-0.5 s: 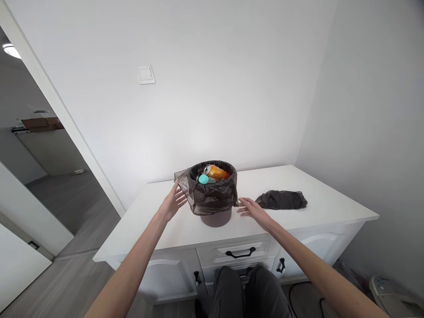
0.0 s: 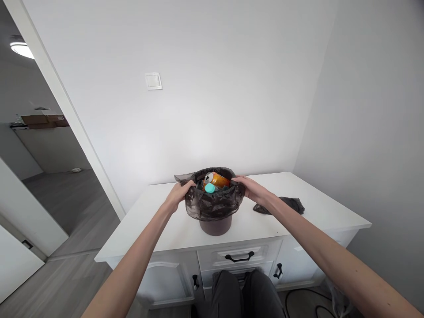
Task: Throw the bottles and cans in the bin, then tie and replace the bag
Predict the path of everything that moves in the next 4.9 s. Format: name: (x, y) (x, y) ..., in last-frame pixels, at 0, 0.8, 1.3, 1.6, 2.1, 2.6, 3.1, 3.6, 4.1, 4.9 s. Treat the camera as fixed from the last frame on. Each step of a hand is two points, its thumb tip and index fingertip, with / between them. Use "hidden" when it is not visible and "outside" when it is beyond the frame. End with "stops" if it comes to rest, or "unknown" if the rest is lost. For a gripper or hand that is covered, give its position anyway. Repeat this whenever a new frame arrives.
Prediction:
translucent gray trash bag of bottles and cans: (213, 193) (209, 182) (211, 193) (211, 185) (208, 187) (204, 171) (210, 184) (214, 187) (217, 186) (205, 191)
left hand: (197, 183)/(195, 186) (153, 174)/(146, 179) (179, 211)/(179, 204) (189, 177)/(191, 175) (178, 158)/(181, 166) (205, 170)/(203, 180) (212, 187)/(192, 164) (208, 181)/(212, 193) (211, 185)/(215, 193) (199, 169)/(208, 178)
right hand: (232, 179)/(234, 178) (268, 164)/(274, 159) unknown

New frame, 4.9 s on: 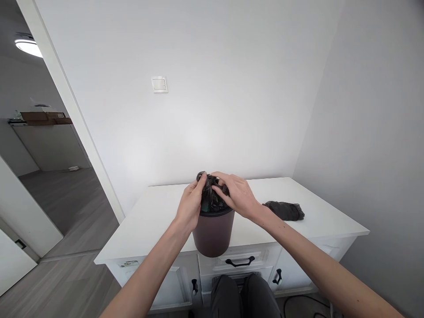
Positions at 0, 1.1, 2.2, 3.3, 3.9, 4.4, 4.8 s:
translucent gray trash bag of bottles and cans: (212, 194) (210, 192) hidden (258, 189) stops
mauve plastic waste bin: (213, 225) (213, 225) (207, 211) (211, 195) (212, 194) (214, 194) (219, 200)
left hand: (208, 173)/(216, 182) (206, 160)/(209, 173) (217, 216)/(207, 202) (217, 207)/(208, 196) (216, 205)/(208, 195) (211, 203)/(205, 188) (190, 222)/(185, 215)

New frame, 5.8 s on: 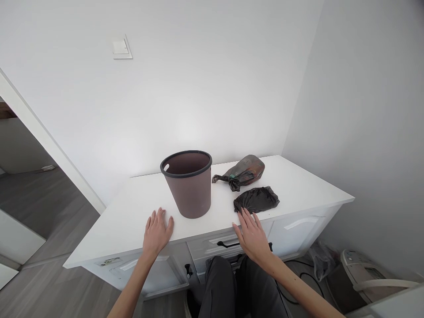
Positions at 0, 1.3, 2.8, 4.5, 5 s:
empty dark trash bag: (256, 200) (227, 222) (206, 245) (131, 202) (157, 188)
left hand: (171, 219)/(165, 211) (214, 239)/(206, 218) (124, 226)/(125, 197) unknown
right hand: (234, 227)/(235, 212) (254, 205)/(233, 193) (265, 190)/(255, 184) (152, 165)/(157, 147) (174, 167)/(180, 170)

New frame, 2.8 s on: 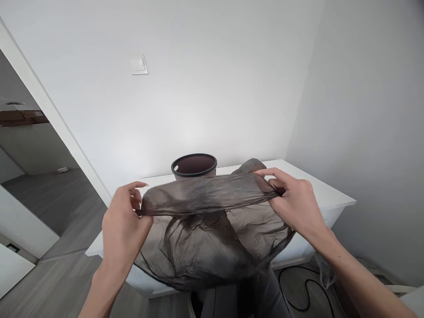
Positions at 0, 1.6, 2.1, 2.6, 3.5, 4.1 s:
empty dark trash bag: (212, 230) (151, 193) (173, 183) (174, 185) (195, 178) (194, 179)
right hand: (261, 183)/(253, 179) (170, 162)/(173, 148) (185, 165)/(190, 168) (186, 177)/(182, 173) (203, 151)/(206, 163) (224, 193)/(217, 189)

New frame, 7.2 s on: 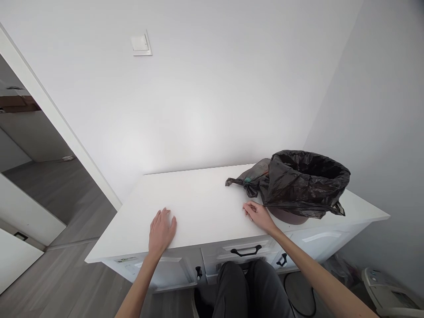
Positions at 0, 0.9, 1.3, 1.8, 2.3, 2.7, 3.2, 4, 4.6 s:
translucent gray trash bag of bottles and cans: (254, 178) (254, 178) (254, 178) (254, 178) (256, 183) (255, 182) (256, 181) (251, 189) (245, 207)
right hand: (244, 203)/(244, 210) (245, 203)/(245, 211) (245, 203)/(246, 210) (250, 199)/(247, 207) (253, 192)/(251, 196) (255, 192)/(254, 191) (252, 182)/(250, 193) (242, 196)/(244, 201) (235, 210)/(242, 215)

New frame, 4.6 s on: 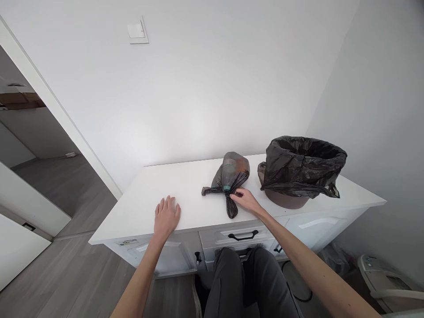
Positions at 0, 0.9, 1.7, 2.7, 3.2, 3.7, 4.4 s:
translucent gray trash bag of bottles and cans: (232, 176) (224, 182) (229, 181) (230, 182) (231, 180) (231, 184) (235, 183)
left hand: (176, 206)/(174, 200) (216, 204)/(215, 197) (213, 202)/(209, 198) (221, 205)/(218, 202) (215, 205)/(213, 206) (213, 206)/(211, 200) (222, 197)/(221, 200)
right hand: (230, 195)/(237, 200) (228, 203)/(235, 207) (244, 193)/(251, 197) (232, 197)/(230, 200) (245, 169)/(241, 175) (241, 170)/(236, 174) (230, 211)/(230, 201)

